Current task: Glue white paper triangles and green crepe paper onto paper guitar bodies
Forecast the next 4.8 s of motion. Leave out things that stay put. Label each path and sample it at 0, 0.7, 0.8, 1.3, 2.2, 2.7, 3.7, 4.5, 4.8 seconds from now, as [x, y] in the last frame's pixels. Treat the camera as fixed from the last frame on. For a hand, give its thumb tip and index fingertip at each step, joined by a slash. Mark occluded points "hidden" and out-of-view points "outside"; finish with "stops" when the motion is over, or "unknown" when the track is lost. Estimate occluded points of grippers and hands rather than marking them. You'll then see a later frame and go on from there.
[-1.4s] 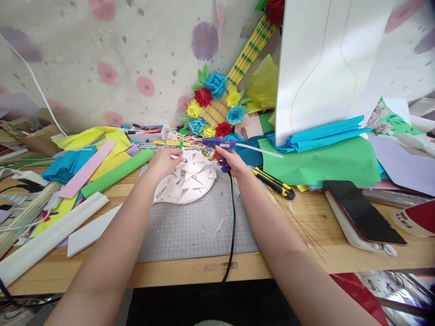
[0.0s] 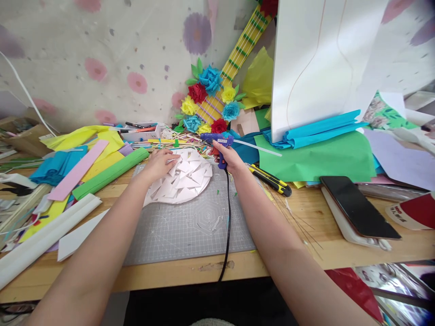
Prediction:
blue hot glue gun: [220, 141] [221, 142] [220, 142] [222, 143] [211, 149] [191, 157] [190, 157] [204, 149] [204, 149]
white paper triangle: hidden hidden hidden hidden [157, 157] [157, 164] [161, 168] [159, 173] [163, 174]
left hand: [175, 161]/[179, 157] [171, 154]/[177, 152] [173, 151]/[178, 148] [179, 160]/[184, 154] [156, 158]/[154, 151] [152, 168]/[152, 162] [156, 170]/[160, 162] [164, 176]/[154, 170] [168, 178]/[161, 171]
right hand: [212, 140]/[214, 150] [212, 141]/[215, 150] [213, 140]/[216, 149] [214, 141]/[216, 149] [203, 155]/[203, 159] [182, 165]/[190, 168] [182, 166]/[190, 167] [195, 156]/[199, 161] [195, 155]/[198, 159]

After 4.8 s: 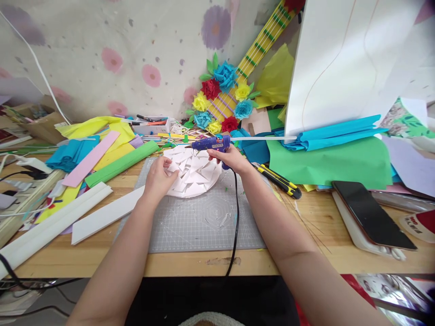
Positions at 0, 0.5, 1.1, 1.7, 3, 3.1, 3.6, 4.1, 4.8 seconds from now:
blue hot glue gun: [216, 145] [218, 143] [234, 136] [228, 141] [226, 142] [225, 143] [226, 143] stops
left hand: [178, 171]/[171, 164] [179, 171]/[173, 164] [170, 164]/[172, 156] [173, 167]/[175, 158] [175, 163]/[178, 147] [176, 163]/[177, 145] [176, 158]/[180, 146] [185, 162]/[185, 153] [184, 162]/[183, 150]
right hand: [207, 150]/[209, 155] [208, 149]/[210, 152] [224, 135]/[224, 145] [217, 141]/[220, 149] [216, 143]/[217, 151] [215, 144]/[216, 150] [216, 143]/[218, 152] [218, 143]/[219, 152] [221, 142]/[222, 150]

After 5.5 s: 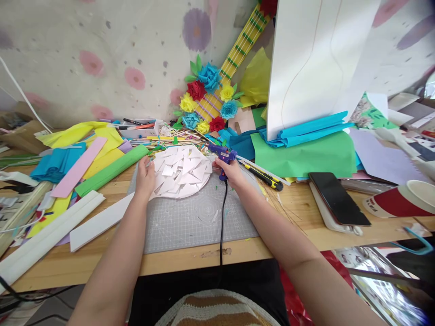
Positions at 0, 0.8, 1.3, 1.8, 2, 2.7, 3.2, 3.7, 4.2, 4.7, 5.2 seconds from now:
blue hot glue gun: [224, 156] [236, 162] [241, 159] [239, 157] [241, 158] [242, 161] [241, 163] [241, 162] [241, 161] [237, 163] [238, 166]
white paper guitar body covered in triangles: [181, 172] [188, 175] [188, 177] [192, 178] [195, 181] stops
left hand: [154, 161]/[149, 156] [157, 160]/[156, 154] [156, 163]/[155, 154] [164, 157]/[165, 155] [164, 158]/[164, 156] [179, 169]/[173, 165] [178, 166]/[171, 162] [204, 176]/[193, 161] [207, 171]/[200, 157] [210, 174]/[203, 159] [206, 169]/[198, 152]
right hand: [213, 158]/[217, 160] [226, 164]/[229, 167] [231, 162]/[233, 166] [229, 160]/[230, 163] [231, 161]/[233, 164] [234, 165]/[235, 168] [232, 165]/[234, 168] [233, 165]/[234, 168] [232, 166]/[234, 169] [231, 167]/[235, 166] [241, 173]/[244, 169]

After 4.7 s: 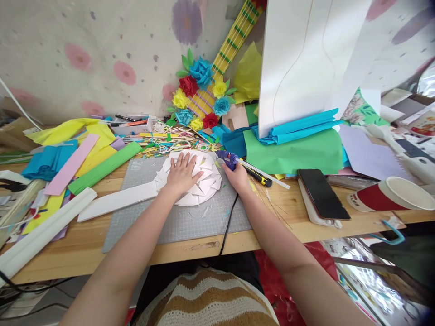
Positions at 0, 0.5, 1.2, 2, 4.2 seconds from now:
white paper guitar body covered in triangles: [190, 178] [190, 178] [188, 177] [165, 168] [165, 170]
yellow and black utility knife: [258, 177] [258, 177] [260, 174] [273, 193] [209, 167]
left hand: [202, 171]/[195, 156] [198, 166]/[190, 150] [152, 197]/[158, 177] [124, 178]/[126, 159] [133, 176]/[135, 164]
right hand: [223, 164]/[227, 163] [232, 170]/[235, 165] [250, 169]/[255, 170] [257, 189]/[258, 185] [207, 174]/[211, 161]

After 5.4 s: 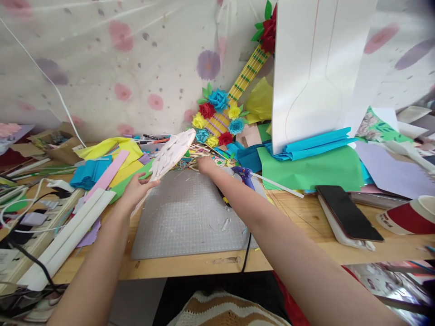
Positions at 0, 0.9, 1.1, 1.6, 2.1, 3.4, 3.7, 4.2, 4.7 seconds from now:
white paper guitar body covered in triangles: [172, 154] [172, 151] [178, 153] [179, 155] [178, 158] [173, 161] [173, 164] stops
white-handled scissors: [194, 163] [204, 170] [202, 171] [203, 170] [200, 171] [199, 178] [200, 172] stops
left hand: [160, 181]/[146, 173] [171, 181]/[159, 179] [175, 182]/[164, 180] [175, 185]/[163, 182] [174, 186]/[163, 184] [157, 181]/[142, 175] [153, 181]/[139, 176] stops
right hand: [199, 166]/[196, 163] [193, 176]/[201, 177] [191, 175]/[200, 178] [193, 174]/[201, 178] [193, 175]/[201, 180] [201, 185]/[206, 175] [201, 179]/[203, 169] stops

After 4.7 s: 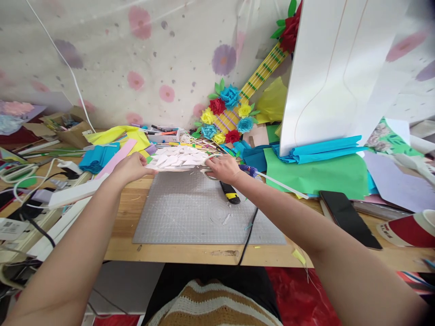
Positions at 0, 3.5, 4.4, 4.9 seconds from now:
white paper guitar body covered in triangles: [179, 158] [173, 172] [175, 175] [175, 175]
left hand: [156, 172]/[145, 164] [137, 156]/[146, 152] [143, 153]/[153, 151] [142, 152]/[154, 150]
right hand: [206, 173]/[208, 165] [209, 175]/[214, 177] [207, 173]/[215, 175] [211, 173]/[218, 176]

